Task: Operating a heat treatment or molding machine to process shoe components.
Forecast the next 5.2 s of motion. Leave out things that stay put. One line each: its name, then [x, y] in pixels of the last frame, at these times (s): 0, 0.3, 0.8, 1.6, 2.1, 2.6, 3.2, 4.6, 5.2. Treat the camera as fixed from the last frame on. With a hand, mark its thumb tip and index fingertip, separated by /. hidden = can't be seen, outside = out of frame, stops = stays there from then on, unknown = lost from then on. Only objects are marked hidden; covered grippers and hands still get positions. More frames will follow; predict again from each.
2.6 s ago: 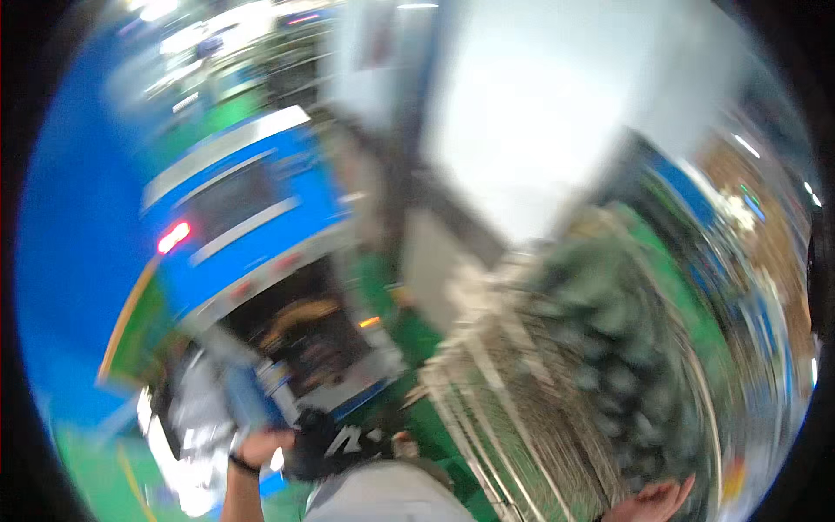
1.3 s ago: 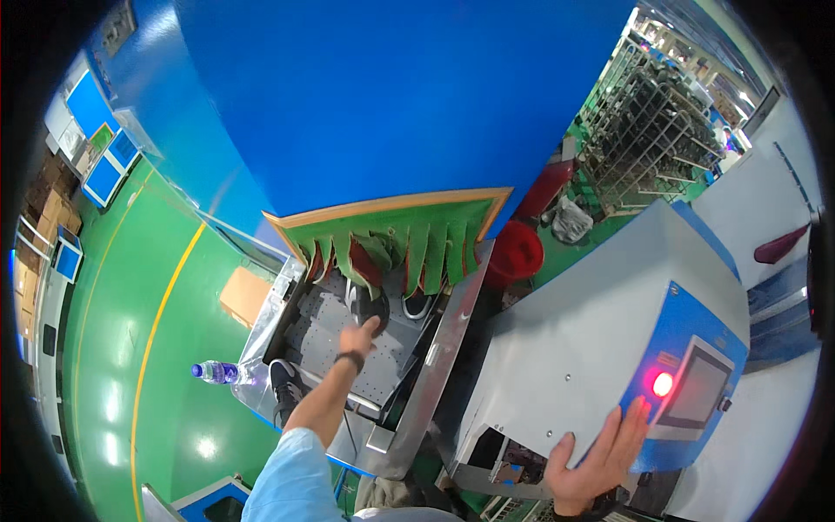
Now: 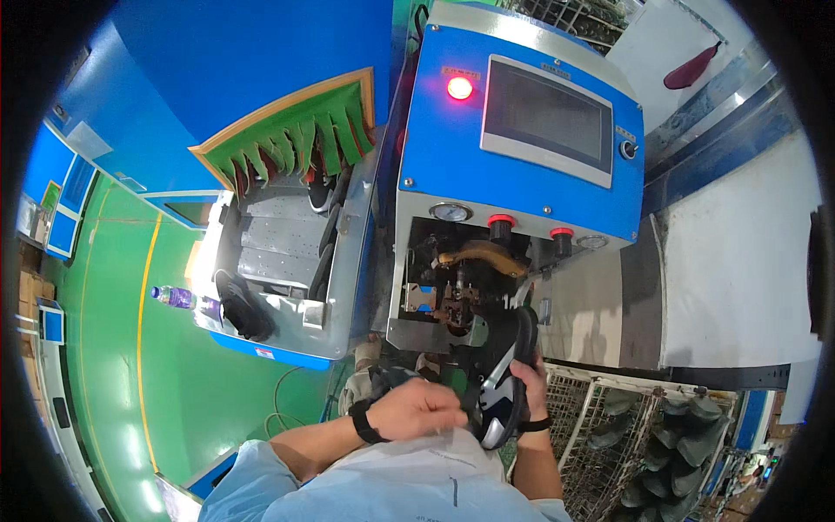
black and white sneaker: [243, 307] [243, 307] [243, 307] [243, 307] [243, 307] [243, 307] hidden [236, 301] [227, 446]
black and white sneaker: [502, 376] [497, 333] [474, 316] [493, 313] [441, 379] [397, 394] [462, 400] [262, 297] [234, 436]
green shoe last: hidden hidden hidden hidden [477, 317] [465, 312] outside hidden hidden
left hand: [459, 417]/[441, 418] [428, 349]/[424, 358] [422, 327]/[425, 334] [483, 329]/[480, 289] [473, 396]/[461, 358] [397, 375]/[400, 387] [458, 380]/[455, 371] [271, 334]/[263, 333] [241, 460]/[241, 462]
right hand: [516, 360]/[517, 333] [491, 326]/[520, 280] [475, 304]/[508, 265] [474, 325]/[530, 322] [472, 394]/[485, 367] [438, 337]/[443, 327] outside [518, 362]/[521, 351] [451, 320]/[451, 310]

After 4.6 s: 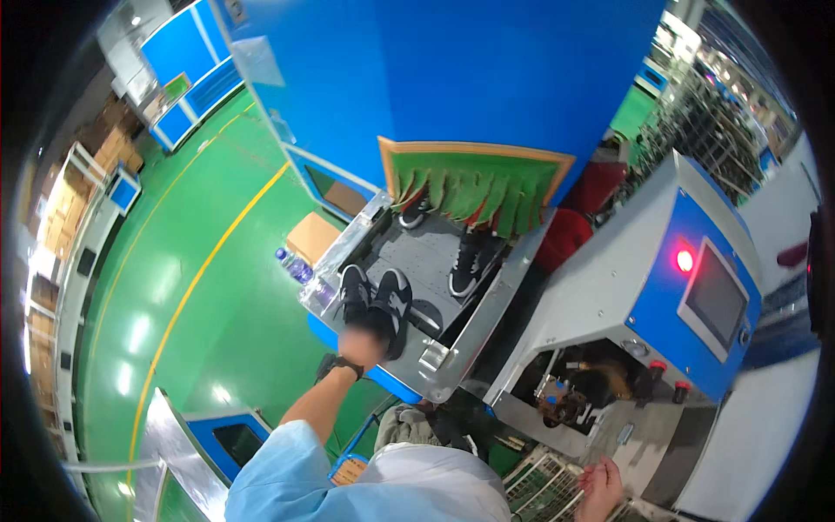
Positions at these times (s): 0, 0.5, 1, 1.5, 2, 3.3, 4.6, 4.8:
black and white sneaker: [356, 298] [261, 427] hidden hidden hidden hidden hidden hidden
black and white sneaker: [390, 311] [290, 417] hidden hidden hidden hidden hidden hidden
black and white sneaker: [467, 265] [467, 265] [467, 265] [471, 257] [477, 256] [581, 481] [597, 409] [586, 414]
green shoe last: hidden hidden hidden hidden [472, 260] [562, 441] hidden hidden
left hand: [382, 348]/[372, 343] [284, 441]/[279, 441] [221, 458]/[225, 462] [468, 287]/[449, 269] [464, 287]/[453, 264] [543, 464]/[534, 462] [525, 415]/[521, 424] [539, 421]/[532, 431]
right hand: [602, 467]/[603, 459] [567, 416]/[567, 406] [596, 366]/[599, 354] [632, 315]/[656, 286] [625, 316]/[649, 283] [583, 475]/[591, 442] [584, 411]/[628, 395] [562, 432]/[601, 413]

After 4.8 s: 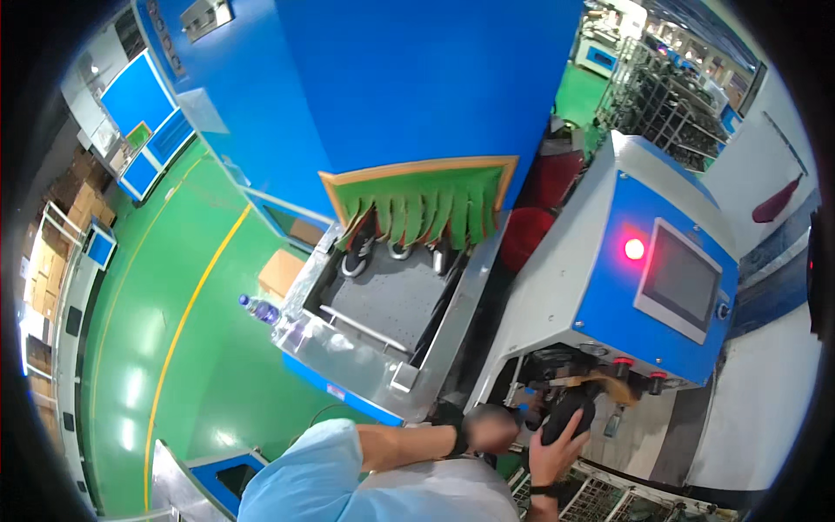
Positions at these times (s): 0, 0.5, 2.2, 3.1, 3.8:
black and white sneaker: [566, 415] [507, 487] [432, 401] [322, 329] [322, 329]
black and white sneaker: [357, 254] [357, 254] [357, 254] [363, 231] [454, 344]
left hand: [521, 426]/[517, 436] [504, 459]/[500, 471] [409, 364]/[414, 368] [374, 254]/[346, 243] [451, 403]/[455, 357]
right hand: [548, 433]/[584, 410] [535, 468]/[559, 455] outside [579, 324]/[617, 282] [501, 401]/[557, 354]

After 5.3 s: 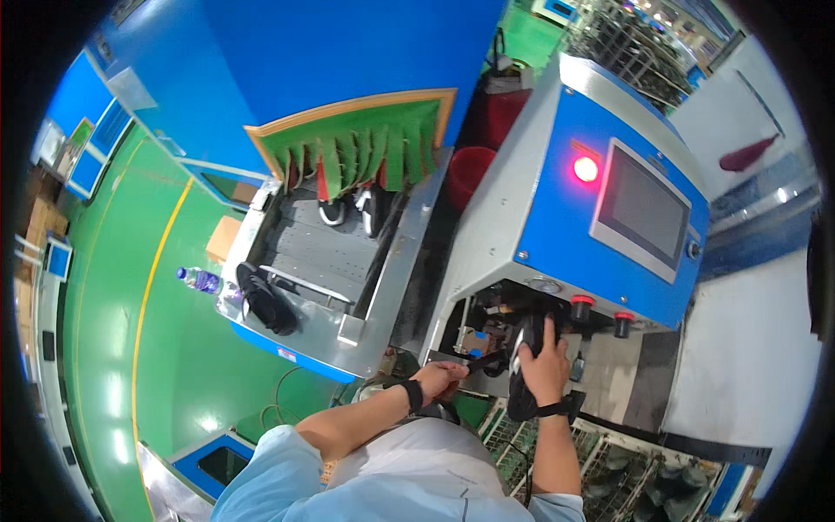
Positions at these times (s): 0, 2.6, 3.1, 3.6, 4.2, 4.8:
black and white sneaker: [266, 299] [266, 299] [266, 299] [247, 306] outside hidden
black and white sneaker: [527, 365] [488, 465] [423, 405] [274, 296] outside hidden
left hand: [466, 369]/[463, 377] [500, 442]/[496, 432] [381, 404]/[379, 390] [287, 326]/[280, 332] outside [342, 291]/[330, 279]
right hand: [526, 347]/[552, 312] outside unknown

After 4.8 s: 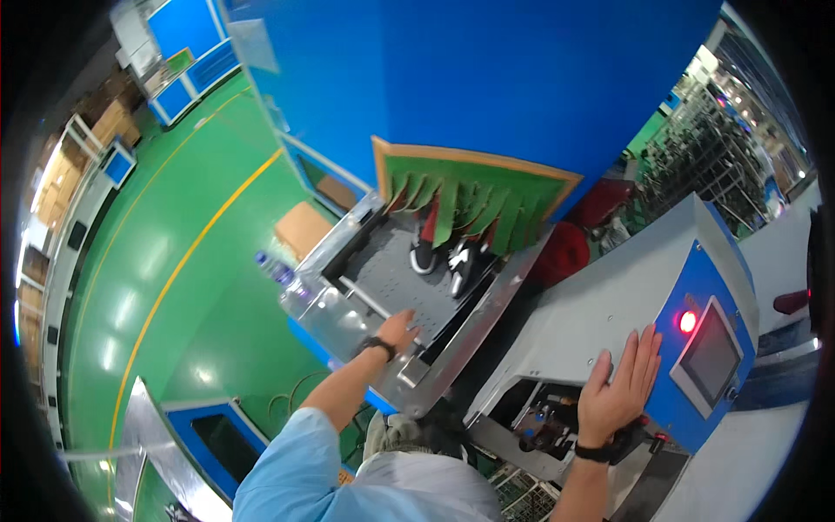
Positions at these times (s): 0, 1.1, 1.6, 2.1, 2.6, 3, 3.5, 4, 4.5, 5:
black and white sneaker: [465, 268] [516, 422] [541, 492] [524, 488] [503, 481] [514, 481] hidden hidden hidden outside
green shoe last: hidden [512, 383] [528, 484] hidden hidden hidden hidden hidden hidden hidden
left hand: [415, 329]/[405, 311] [450, 490]/[461, 418] outside/[545, 463] [517, 500]/[507, 492] [508, 471]/[515, 467] unknown
right hand: [609, 353]/[635, 332] [497, 476]/[551, 419] outside/[584, 482] outside/[587, 496] [545, 505]/[570, 479] outside/[574, 513] outside unknown

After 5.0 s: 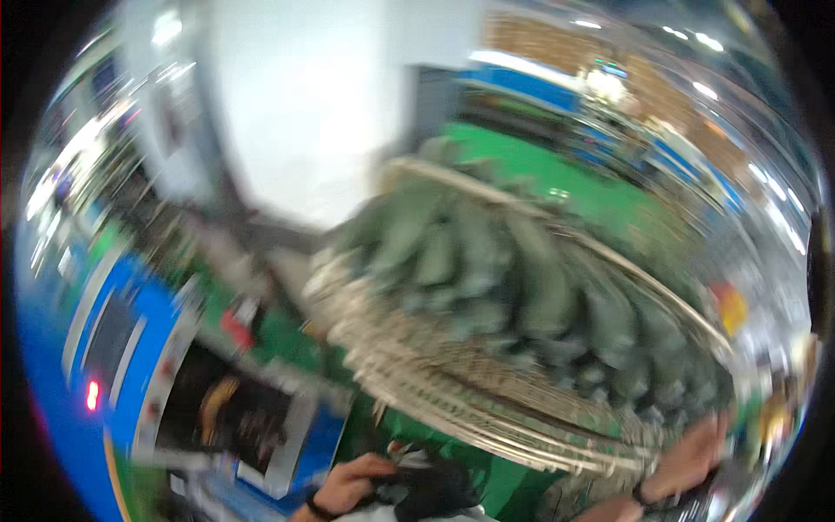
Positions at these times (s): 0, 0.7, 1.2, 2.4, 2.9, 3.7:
black and white sneaker: [428, 488] [232, 485] [302, 481] [242, 430] [284, 482] [294, 475]
green shoe last: hidden [231, 478] [272, 481] hidden [238, 444] [299, 437]
left hand: [371, 489]/[389, 477] outside/[227, 521] [273, 519]/[273, 516] [264, 500]/[271, 496] [258, 483]/[293, 478] [264, 487]/[277, 486]
right hand: [690, 424]/[710, 413] [237, 457]/[221, 431] [308, 449]/[304, 455] [243, 436]/[213, 403] [310, 503]/[271, 493] [339, 471]/[335, 435]

